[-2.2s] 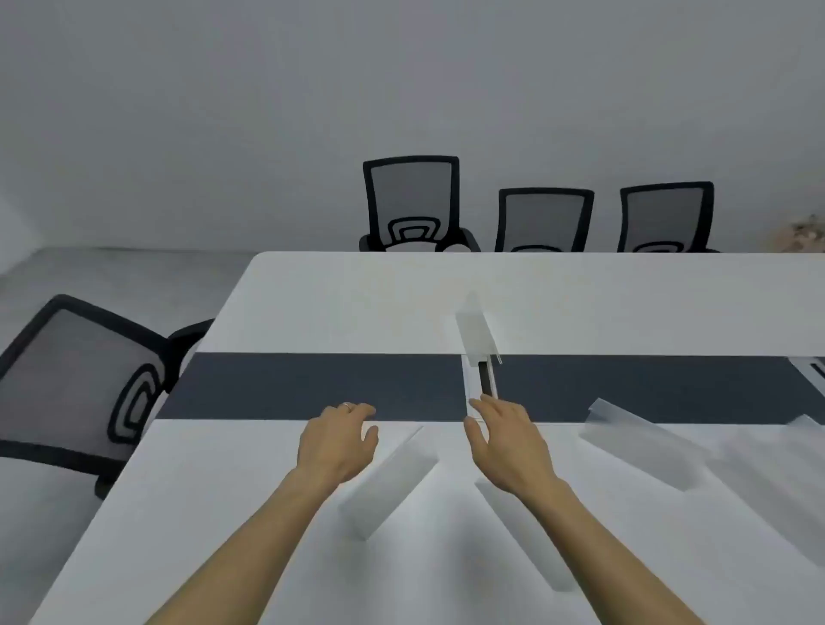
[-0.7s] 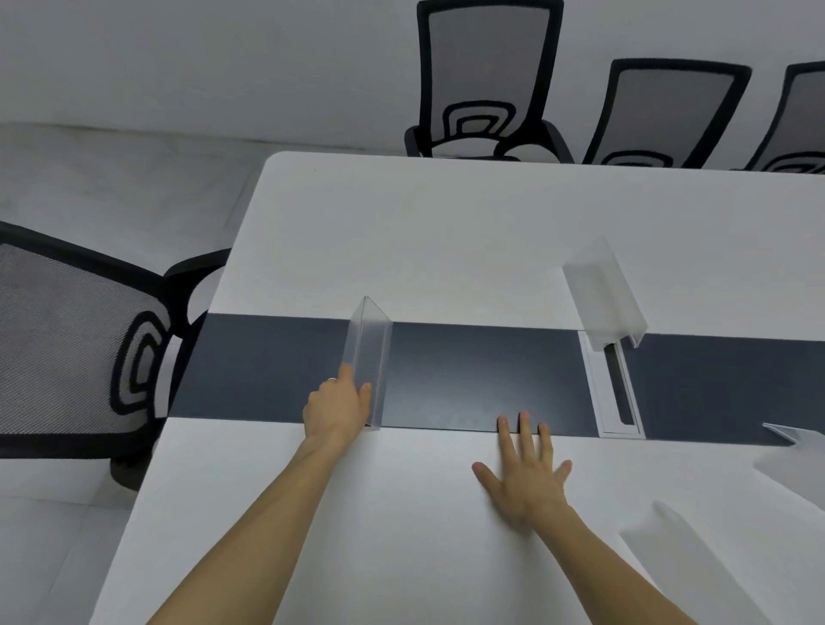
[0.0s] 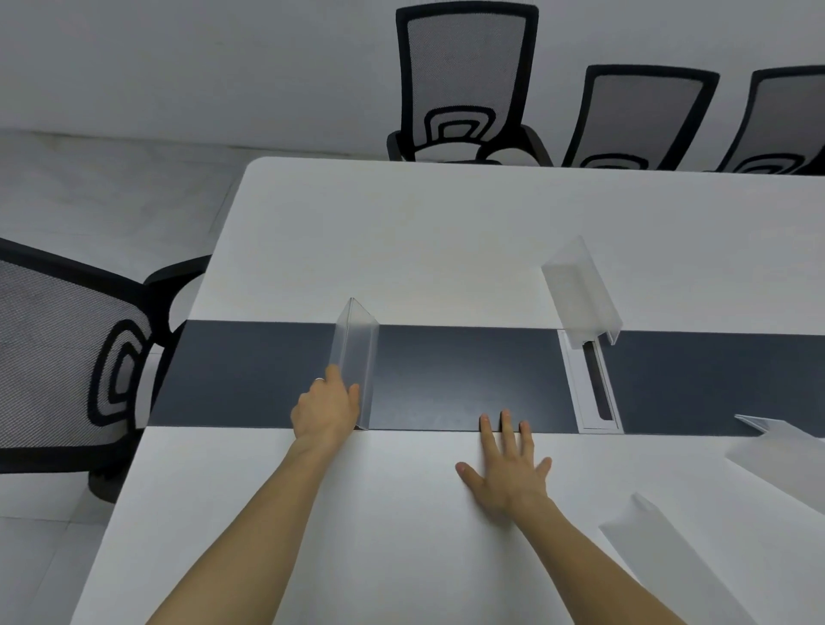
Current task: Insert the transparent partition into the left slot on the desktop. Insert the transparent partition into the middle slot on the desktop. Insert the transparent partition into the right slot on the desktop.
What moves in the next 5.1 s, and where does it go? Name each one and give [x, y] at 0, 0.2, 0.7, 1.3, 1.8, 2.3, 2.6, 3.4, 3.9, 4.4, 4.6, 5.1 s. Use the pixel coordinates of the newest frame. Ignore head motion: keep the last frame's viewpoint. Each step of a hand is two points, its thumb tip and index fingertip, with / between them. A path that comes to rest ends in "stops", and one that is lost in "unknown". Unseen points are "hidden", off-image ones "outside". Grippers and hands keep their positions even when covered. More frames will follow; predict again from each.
transparent acrylic partition: [583, 292] [583, 292] [578, 287] [492, 304] stops
transparent acrylic partition: [674, 566] [674, 566] [674, 566] [674, 566] [674, 566] [674, 566] [656, 574] [512, 466] [510, 462] [526, 461] stops
transparent acrylic partition: [782, 460] [782, 460] [782, 460] [782, 460] [782, 460] [782, 460] [782, 460] [782, 460] [782, 460] [782, 460] [807, 475] [749, 394]
left hand: [354, 384]/[330, 371] [379, 369]/[339, 328] [483, 397]/[460, 351] [482, 400]/[458, 351] [482, 401]/[458, 352] [479, 422]/[463, 386] [482, 485]/[461, 436] [474, 467]/[466, 435] [469, 460]/[459, 430] [493, 470]/[483, 397] [581, 429]/[571, 369] [704, 428]/[672, 375]
right hand: [457, 461]/[484, 415] [486, 427]/[503, 400] [600, 310]/[608, 305] [542, 295]/[525, 279] [545, 298]/[529, 282] [619, 408]/[642, 375] [669, 577]/[659, 531] [570, 474]/[569, 440] [565, 468]/[563, 436] [655, 471]/[670, 404] [787, 460]/[815, 422] [810, 395]/[788, 359]

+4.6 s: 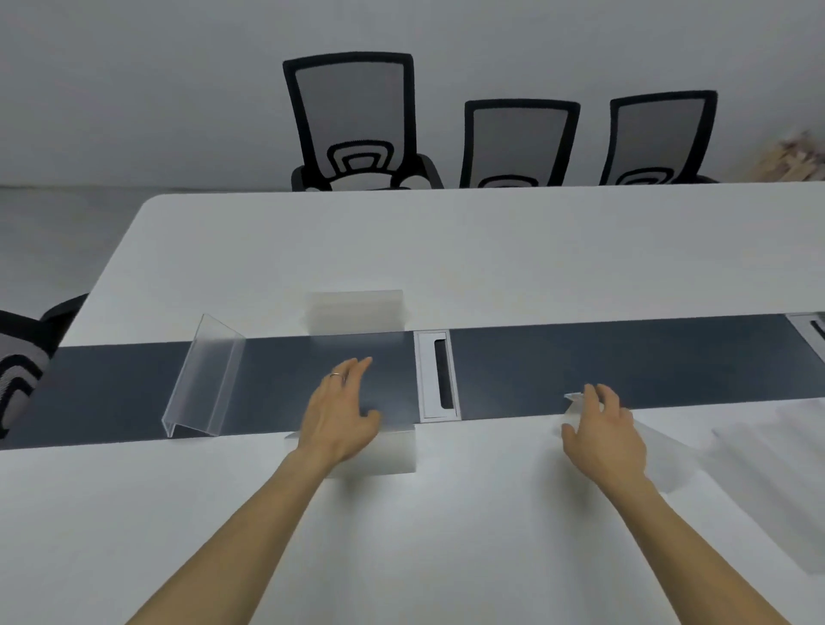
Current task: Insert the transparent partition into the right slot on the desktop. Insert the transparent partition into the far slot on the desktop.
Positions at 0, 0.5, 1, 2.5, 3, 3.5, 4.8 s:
transparent acrylic partition: [634, 445] [592, 379] [572, 308] stops
transparent acrylic partition: [768, 500] [768, 500] [768, 500] [768, 500] [714, 471] [605, 443] [598, 438]
left hand: [372, 409]/[367, 357] [524, 406]/[502, 362] [518, 409]/[498, 360] [739, 485]/[742, 438] [755, 455]/[751, 439] [649, 442]/[646, 423] [659, 422]/[647, 404]
right hand: [568, 424]/[592, 389] [607, 368]/[591, 338] [589, 294]/[566, 275] outside [796, 363]/[780, 350] [703, 377]/[691, 350] [709, 382]/[700, 349]

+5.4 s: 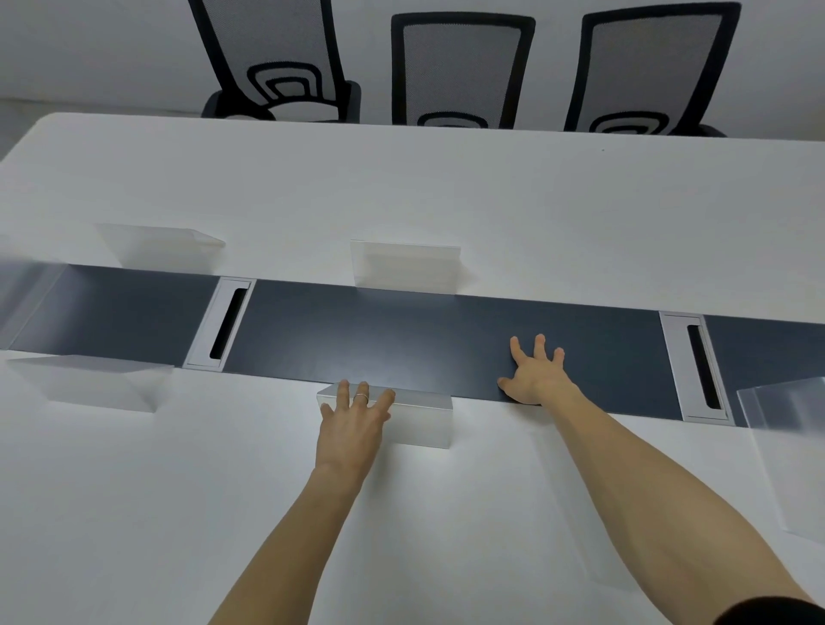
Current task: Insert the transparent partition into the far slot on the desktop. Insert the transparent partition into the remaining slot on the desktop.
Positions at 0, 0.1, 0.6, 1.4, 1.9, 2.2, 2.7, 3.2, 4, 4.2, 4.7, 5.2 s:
transparent acrylic partition: [388, 416] [389, 416] [388, 415] [363, 406] stops
transparent acrylic partition: [589, 503] [589, 503] [589, 503] [609, 513] [735, 339] [762, 302] [771, 295] [764, 294] stops
transparent acrylic partition: [789, 454] [789, 454] [789, 454] outside outside outside outside outside outside [797, 513] [783, 460] [782, 460]
left hand: [378, 412]/[386, 387] [379, 411]/[385, 387] [379, 414]/[385, 386] [586, 498]/[621, 477] [735, 333]/[720, 312] [762, 292]/[747, 276] [769, 283]/[758, 268] [766, 292]/[782, 249] outside [813, 517]/[791, 488] [798, 460]/[781, 436] [802, 465]/[786, 434]
right hand: [499, 378]/[516, 338] [499, 379]/[516, 339] [505, 364]/[520, 341] [815, 459]/outside outside outside outside outside outside outside outside outside

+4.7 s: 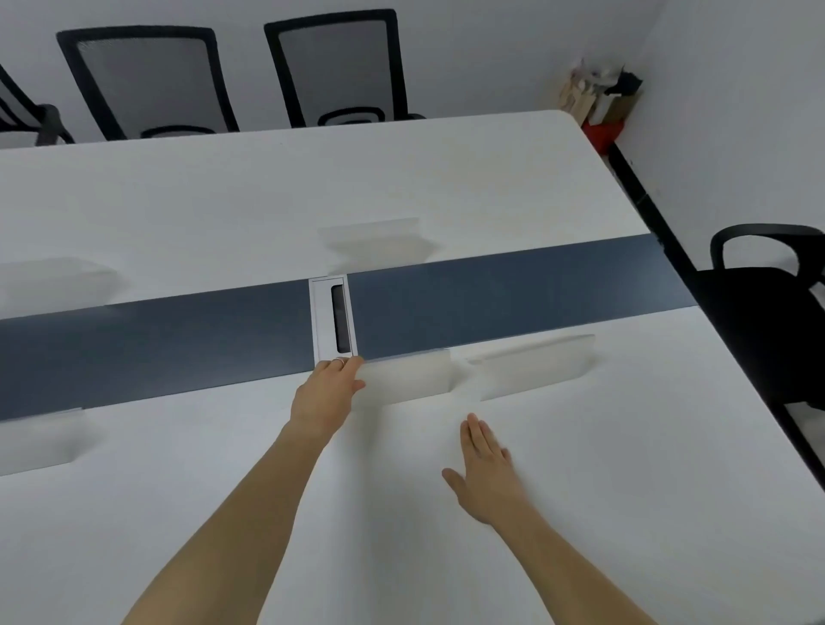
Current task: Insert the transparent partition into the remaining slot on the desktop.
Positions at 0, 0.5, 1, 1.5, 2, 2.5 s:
transparent acrylic partition: [534, 366] [534, 366] [534, 366] [537, 275] [519, 281] [518, 281]
left hand: [359, 376]/[357, 360] [361, 380]/[360, 357] [427, 370]/[418, 339] stops
right hand: [448, 465]/[470, 420] [446, 467]/[469, 421] [551, 370]/[556, 320] [555, 298]/[568, 302] [531, 307]/[545, 285] [533, 305]/[544, 289]

